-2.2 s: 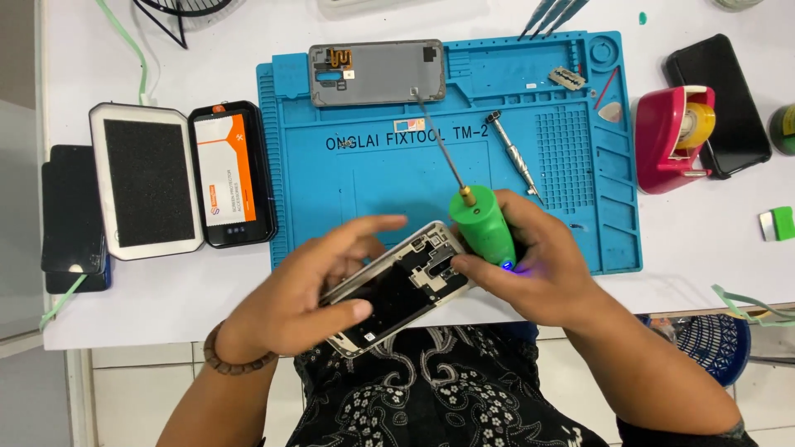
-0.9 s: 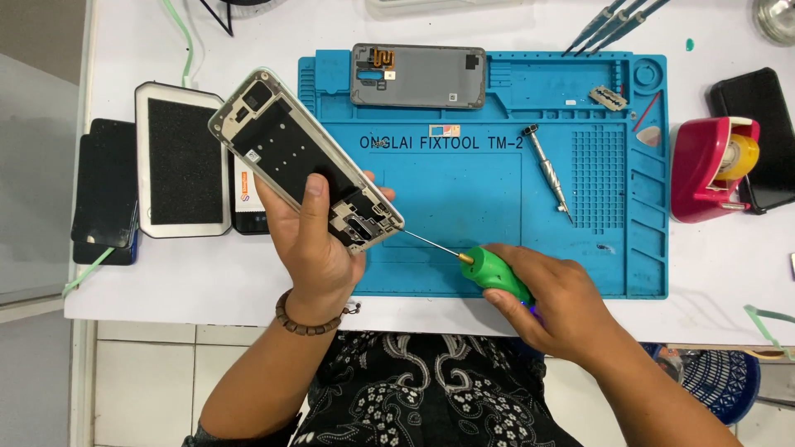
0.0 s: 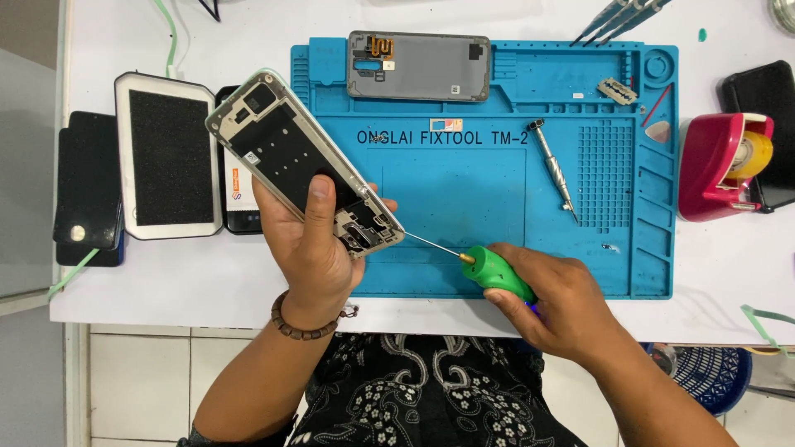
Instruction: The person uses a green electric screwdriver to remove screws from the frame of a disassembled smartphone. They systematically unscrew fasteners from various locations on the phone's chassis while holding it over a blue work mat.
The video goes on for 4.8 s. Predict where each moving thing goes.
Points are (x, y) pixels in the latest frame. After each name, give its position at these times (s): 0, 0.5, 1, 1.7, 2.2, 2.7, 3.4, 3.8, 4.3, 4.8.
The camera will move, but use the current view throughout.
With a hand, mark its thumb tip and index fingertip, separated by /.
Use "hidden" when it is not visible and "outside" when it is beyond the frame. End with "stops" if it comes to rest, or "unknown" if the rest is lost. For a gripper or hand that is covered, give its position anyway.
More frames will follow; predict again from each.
disassembled smartphone frame: (306, 164) (309, 166) (316, 168) (330, 175) (337, 179) (338, 180) (325, 180) (320, 180) (326, 182) (327, 184)
green electric screwdriver: (499, 274) (497, 274) (498, 273) (499, 271) (496, 268) (491, 267) (474, 267) (466, 265) stops
left hand: (321, 180)/(279, 134) (329, 185)/(283, 134) (338, 187)/(298, 138) (353, 194)/(316, 145) (357, 197)/(314, 140) (359, 199)/(317, 143) (348, 188)/(298, 139) (339, 191)/(292, 145) (350, 195)/(305, 144) (343, 192)/(299, 143)
right hand: (488, 295)/(488, 252) (487, 295)/(489, 253) (488, 295)/(489, 250) (487, 291)/(488, 249) (486, 289)/(487, 247) (482, 286)/(483, 245) (466, 283)/(470, 243) (459, 282)/(462, 244) stops

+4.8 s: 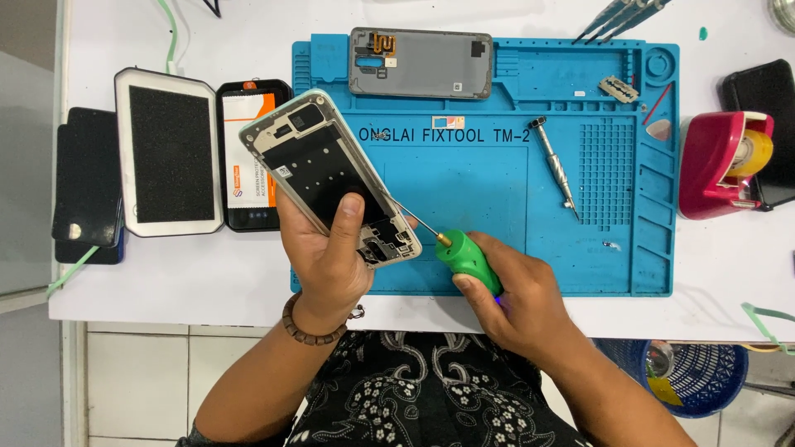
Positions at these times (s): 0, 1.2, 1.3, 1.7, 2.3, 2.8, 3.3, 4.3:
disassembled smartphone frame: (330, 180) (342, 183) (344, 183) (347, 185) (354, 186) (358, 189) (364, 192) (379, 219)
green electric screwdriver: (468, 262) (469, 255) (469, 254) (470, 252) (473, 247) (473, 241) (475, 236) (497, 262)
left hand: (347, 188)/(302, 139) (363, 196)/(318, 147) (363, 197)/(320, 147) (366, 198)/(326, 151) (377, 200)/(343, 154) (378, 202)/(349, 159) (385, 206)/(360, 163) (379, 207)/(372, 174)
right hand: (461, 279)/(462, 241) (461, 270)/(460, 235) (461, 269)/(461, 234) (461, 265)/(462, 231) (464, 259)/(464, 225) (465, 251)/(463, 219) (467, 245)/(466, 214) (497, 269)/(483, 232)

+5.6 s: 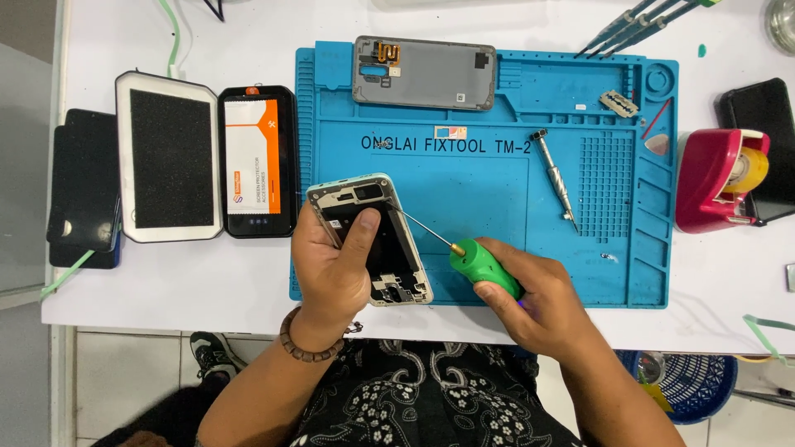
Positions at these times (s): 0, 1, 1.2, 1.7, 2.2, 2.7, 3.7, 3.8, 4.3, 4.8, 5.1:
left hand: (365, 209)/(355, 185) (364, 212)/(355, 191) (368, 214)/(357, 192) (370, 214)/(361, 191) (373, 214)/(366, 191) (376, 220)/(366, 197) (381, 221)/(367, 197) (380, 221)/(366, 197) (382, 221)/(370, 196) (386, 224)/(376, 197) (389, 225)/(379, 199)

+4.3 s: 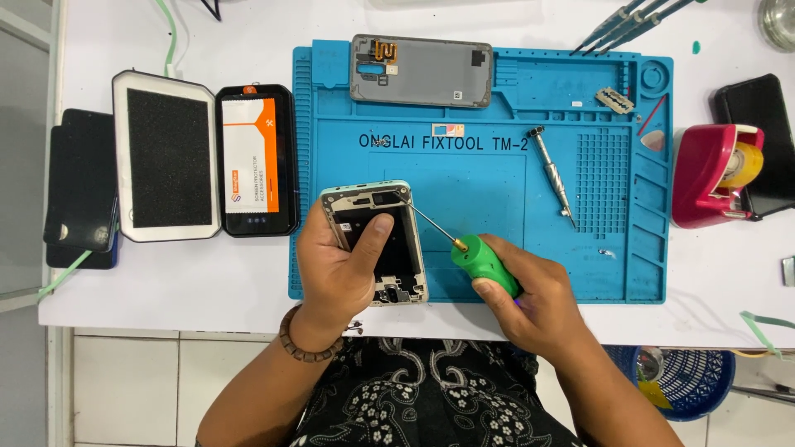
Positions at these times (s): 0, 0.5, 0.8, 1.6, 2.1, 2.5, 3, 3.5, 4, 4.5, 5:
disassembled smartphone frame: (375, 243) (377, 246) (379, 247) (378, 256) (372, 265) (383, 269) stops
green electric screwdriver: (484, 266) (483, 266) (485, 264) (497, 254) (520, 282) (547, 277) (543, 269) (539, 269) stops
left hand: (380, 217)/(369, 192) (384, 220)/(374, 193) (388, 221)/(377, 195) (388, 234)/(378, 210) (396, 238)/(394, 221) (410, 249)/(406, 226) (407, 248)/(407, 221) (407, 245)/(404, 222) (406, 245)/(403, 219) (409, 249)/(409, 225) (411, 250)/(406, 237)
right hand: (479, 278)/(476, 241) (480, 279)/(477, 242) (481, 277)/(477, 241) (490, 269)/(484, 234) (520, 294)/(501, 256) (535, 299)/(534, 251) (532, 288)/(534, 243) (527, 286)/(531, 245) (528, 287)/(529, 245) (526, 286)/(530, 242) (525, 285)/(530, 237)

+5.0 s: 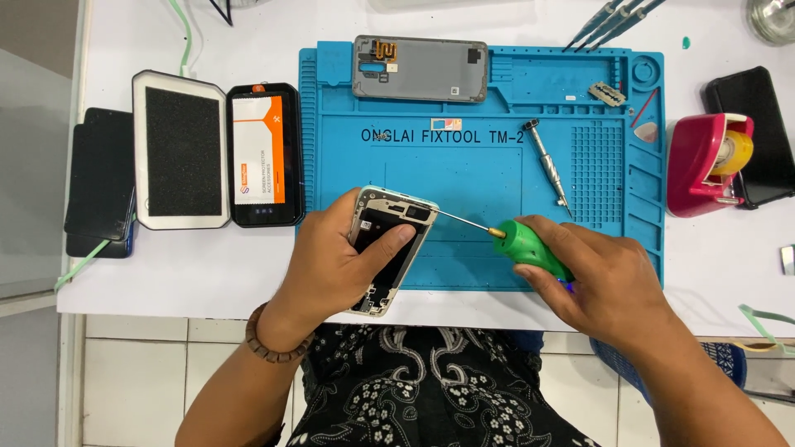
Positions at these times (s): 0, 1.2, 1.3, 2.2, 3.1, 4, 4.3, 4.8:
disassembled smartphone frame: (381, 250) (389, 253) (389, 253) (391, 253) stops
left hand: (409, 231)/(405, 222) (416, 238)/(400, 240) (417, 239)/(397, 244) (419, 240)/(398, 244) stops

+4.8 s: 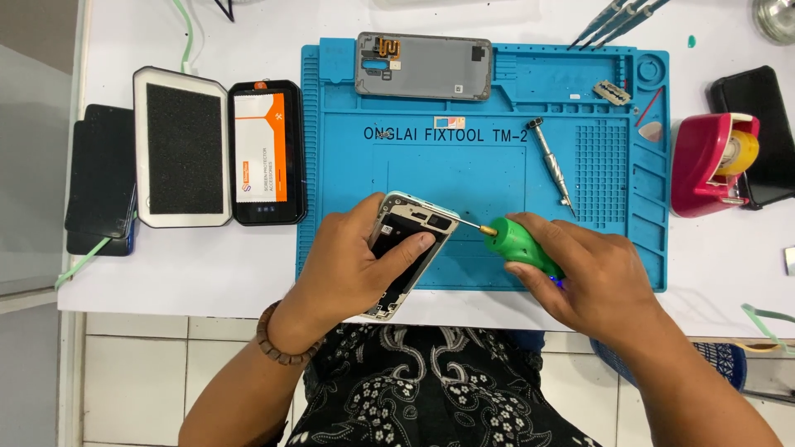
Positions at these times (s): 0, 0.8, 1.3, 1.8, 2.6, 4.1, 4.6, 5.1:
disassembled smartphone frame: (399, 253) (399, 255) (400, 255) (401, 254) (405, 256) (399, 252) (406, 255) (419, 343)
green electric screwdriver: (524, 248) (522, 249) (520, 247) (515, 254) (515, 254) (506, 253) (544, 250) (464, 358)
left hand: (426, 239)/(401, 246) (429, 242)/(384, 253) (430, 243)/(389, 252) (431, 243)/(387, 251) (433, 241)/(392, 250) (430, 238)/(385, 248) (431, 245)/(386, 254) (446, 344)/(472, 283)
right hand: (511, 268)/(514, 222) (508, 269)/(511, 224) (506, 266)/(510, 223) (503, 272)/(506, 228) (501, 272)/(504, 229) (492, 271)/(497, 231) (529, 262)/(526, 223) (480, 346)/(440, 300)

